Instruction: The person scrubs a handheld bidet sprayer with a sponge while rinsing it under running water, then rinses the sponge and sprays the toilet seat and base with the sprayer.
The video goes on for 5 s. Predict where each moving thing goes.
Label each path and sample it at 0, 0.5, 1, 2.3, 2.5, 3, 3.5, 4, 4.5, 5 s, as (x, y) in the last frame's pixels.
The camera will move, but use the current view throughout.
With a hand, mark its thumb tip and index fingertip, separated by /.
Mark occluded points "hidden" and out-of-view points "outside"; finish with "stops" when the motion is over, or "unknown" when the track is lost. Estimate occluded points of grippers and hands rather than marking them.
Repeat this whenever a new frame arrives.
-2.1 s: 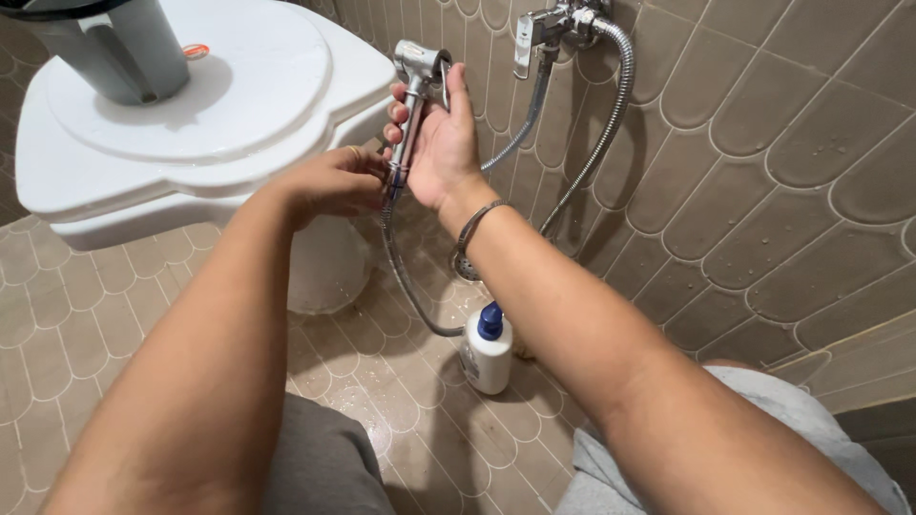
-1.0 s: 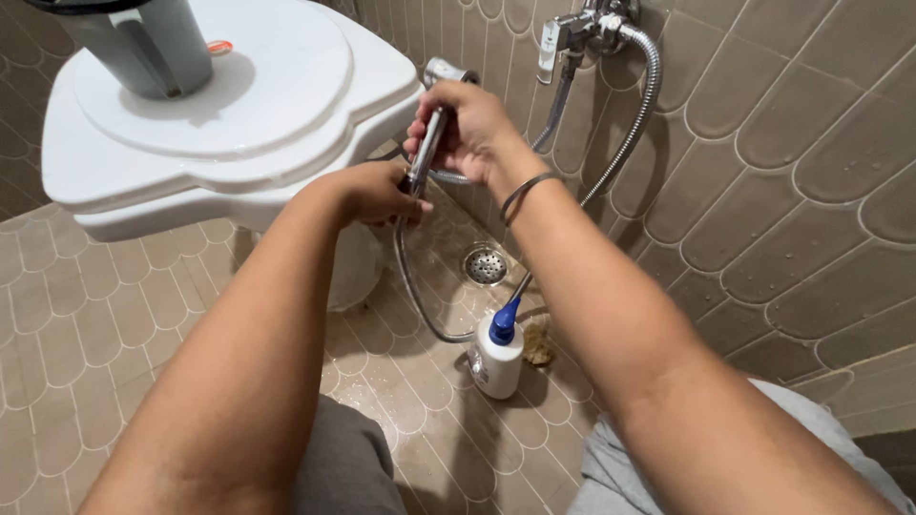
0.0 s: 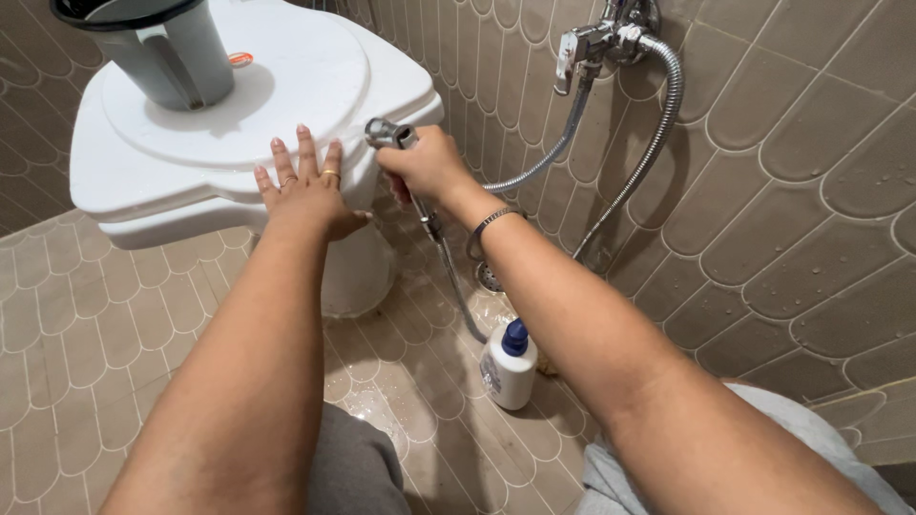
chrome handheld bidet sprayer: (402, 154) (446, 113) (438, 121) (409, 112) (411, 104) (455, 140) (465, 151) (434, 196) (410, 236) (379, 285)
right hand: (382, 155)/(391, 172) (426, 100)/(430, 123) (415, 118)/(419, 138) (388, 107)/(393, 127) (394, 102)/(397, 120) (438, 136)/(442, 149) (446, 146)/(449, 162) (418, 201)/(425, 214) (399, 249)/(411, 248) (379, 289)/(390, 279)

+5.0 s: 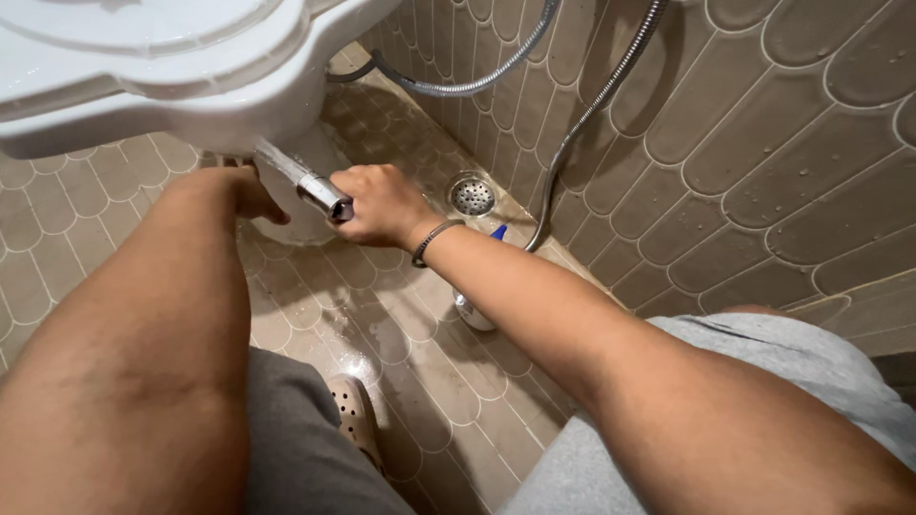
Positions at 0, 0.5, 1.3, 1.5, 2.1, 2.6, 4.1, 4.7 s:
chrome handheld bidet sprayer: (332, 202) (348, 182) (362, 214) (343, 225) (364, 152) (326, 145) (287, 61) (288, 59)
left hand: (296, 183)/(209, 185) (292, 188)/(220, 187) (281, 201)/(230, 202) (276, 207)/(230, 211) (279, 196)/(245, 202) (286, 189)/(262, 198) (292, 141)/(240, 42) (286, 145)/(239, 46)
right hand: (332, 207)/(344, 196) (340, 193)/(362, 187) (368, 227)/(377, 217) (357, 239)/(363, 226) (354, 166)/(374, 153) (314, 159)/(331, 149) (273, 80)/(298, 84) (275, 77)/(298, 82)

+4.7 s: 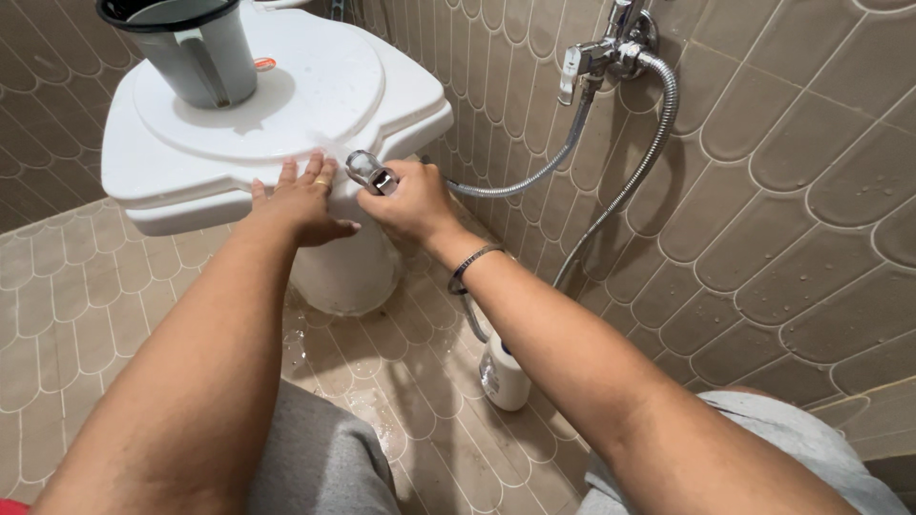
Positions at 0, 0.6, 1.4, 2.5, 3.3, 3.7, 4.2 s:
chrome handheld bidet sprayer: (375, 176) (363, 180) (329, 204) (418, 125) (470, 127) (550, 157) (565, 173)
left hand: (357, 236)/(331, 160) (324, 219)/(272, 146) (271, 206)/(202, 168) (322, 203)/(274, 146) (463, 183)/(460, 189) (540, 225)/(501, 173) (566, 209)/(527, 204)
right hand: (364, 189)/(379, 192) (352, 193)/(374, 196) (317, 220)/(327, 206) (395, 127)/(405, 144) (474, 100)/(457, 109) (590, 129)/(559, 108) (606, 137)/(586, 132)

